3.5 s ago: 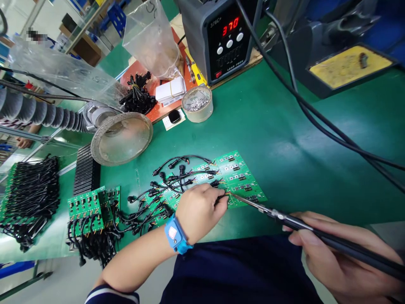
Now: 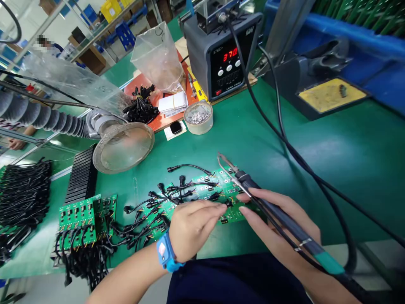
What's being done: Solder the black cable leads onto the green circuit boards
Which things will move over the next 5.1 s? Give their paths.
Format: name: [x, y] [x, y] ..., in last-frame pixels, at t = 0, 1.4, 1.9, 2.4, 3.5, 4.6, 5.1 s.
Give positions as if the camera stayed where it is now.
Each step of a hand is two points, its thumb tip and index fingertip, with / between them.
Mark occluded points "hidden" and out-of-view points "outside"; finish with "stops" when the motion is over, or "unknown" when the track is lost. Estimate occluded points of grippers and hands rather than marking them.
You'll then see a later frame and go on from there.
black soldering iron: [278, 216] hidden [326, 271] [324, 272] hidden hidden [283, 201]
short black cable lead: [189, 166] [189, 166] [189, 166] [189, 166] [189, 166] [189, 166] [207, 173]
left hand: [222, 216]/[232, 211] [237, 225]/[234, 216] [237, 225]/[231, 218] [236, 223]/[230, 216] [233, 221]/[230, 215] [230, 212]/[226, 201] [212, 177]/[214, 172]

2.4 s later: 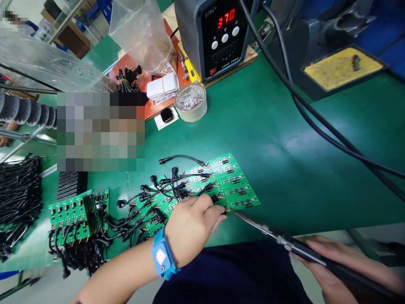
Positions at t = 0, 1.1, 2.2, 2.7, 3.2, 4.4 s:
black soldering iron: [313, 257] hidden hidden [277, 192] [280, 186] [281, 191]
short black cable lead: [182, 156] [182, 156] [182, 156] [200, 164] stops
left hand: [227, 216]/[222, 208] [224, 213]/[222, 207] [221, 205]/[218, 193] [204, 168]/[206, 163] stops

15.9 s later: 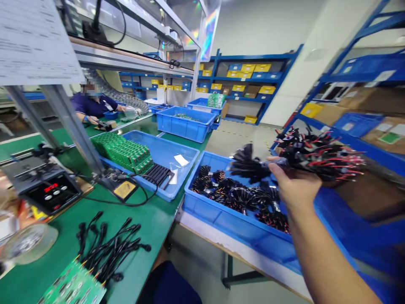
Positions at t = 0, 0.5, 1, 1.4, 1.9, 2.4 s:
bundle of black cables with red leads: [294, 160] outside outside hidden outside outside
right hand: [269, 163]/[270, 162] outside/[45, 303] outside unknown

